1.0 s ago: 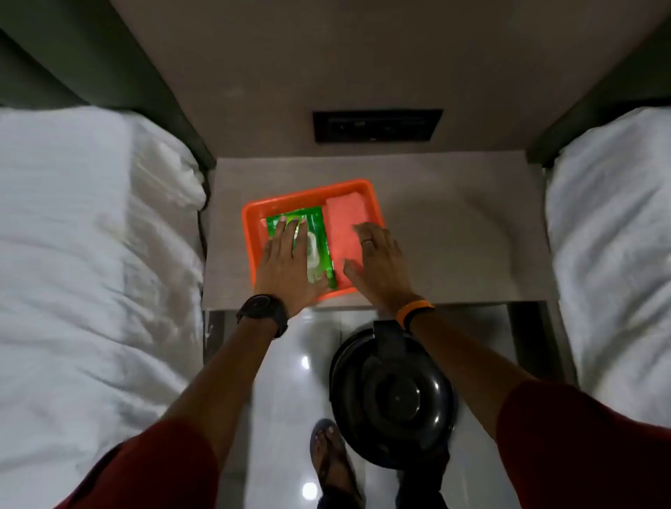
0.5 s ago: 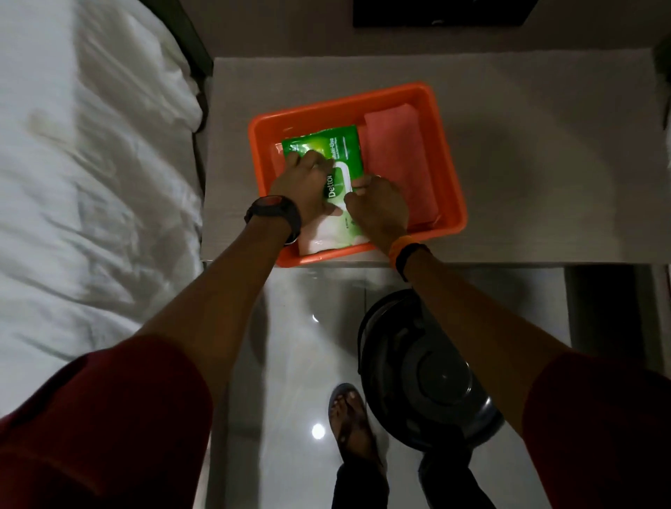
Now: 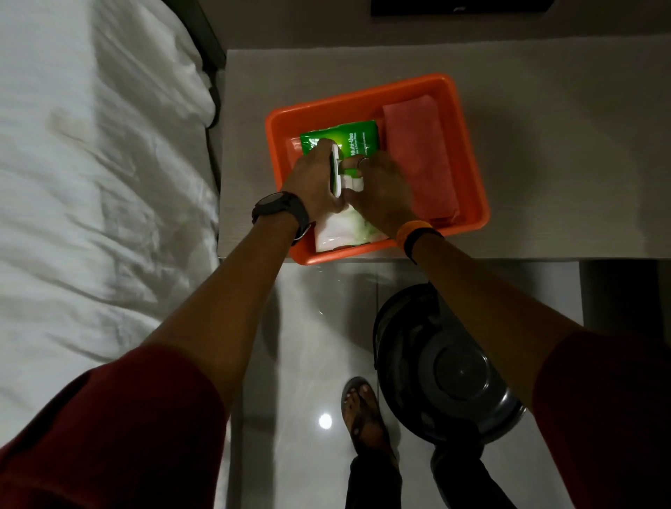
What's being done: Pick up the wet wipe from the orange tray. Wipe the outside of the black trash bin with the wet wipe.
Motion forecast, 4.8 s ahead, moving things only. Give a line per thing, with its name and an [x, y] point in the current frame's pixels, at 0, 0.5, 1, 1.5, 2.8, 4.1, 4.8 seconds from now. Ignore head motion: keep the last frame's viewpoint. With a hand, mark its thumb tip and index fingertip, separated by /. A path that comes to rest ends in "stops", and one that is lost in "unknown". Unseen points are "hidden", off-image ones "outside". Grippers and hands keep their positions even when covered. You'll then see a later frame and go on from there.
white wet wipe: [353, 183] [393, 182] [493, 315] [597, 386] [437, 319] [459, 337] [481, 344]
black pedal trash bin: [449, 365] [449, 365] [449, 365] [441, 357] [411, 372] [426, 369] [417, 371]
green wipes pack with white flip lid: [342, 185] [346, 184] [336, 175] [317, 182] stops
left hand: [347, 207]/[334, 159] [353, 225]/[347, 174] [387, 229]/[387, 204] [522, 395]/[529, 354] [437, 441]/[427, 398] [461, 390]/[444, 351] [446, 354]/[434, 327]
right hand: [347, 192]/[349, 171] [414, 175]/[412, 181] [520, 302]/[516, 294] [619, 382]/[620, 376] [440, 324]/[429, 311] [462, 356]/[449, 328] [493, 358]/[488, 336]

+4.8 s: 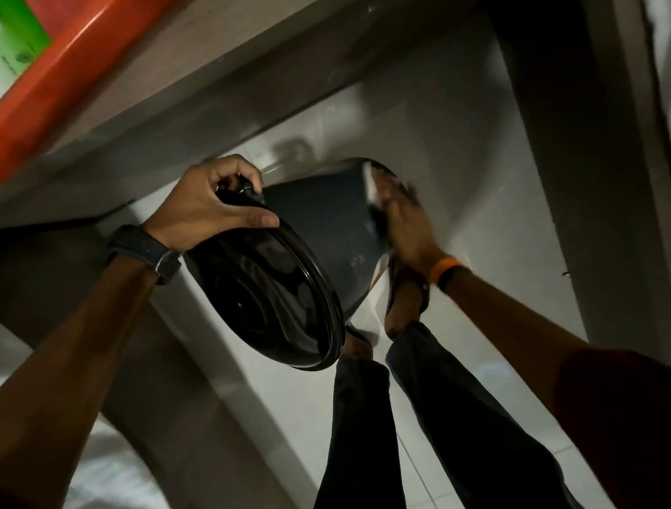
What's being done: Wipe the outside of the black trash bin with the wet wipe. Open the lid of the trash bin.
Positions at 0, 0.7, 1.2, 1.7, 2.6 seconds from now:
white wet wipe: [372, 185] [371, 189] [388, 202] [380, 191] [446, 279]
black pedal trash bin: [296, 257] [299, 259] [309, 245] [306, 245] [326, 225]
left hand: [281, 223]/[265, 193] [312, 179]/[322, 173] [288, 152]/[270, 186] [287, 143]/[275, 172] [441, 272]/[426, 259]
right hand: [389, 195]/[379, 170] [383, 184]/[374, 172] [390, 204]/[398, 172] [378, 222]/[371, 189] [449, 259]/[444, 264]

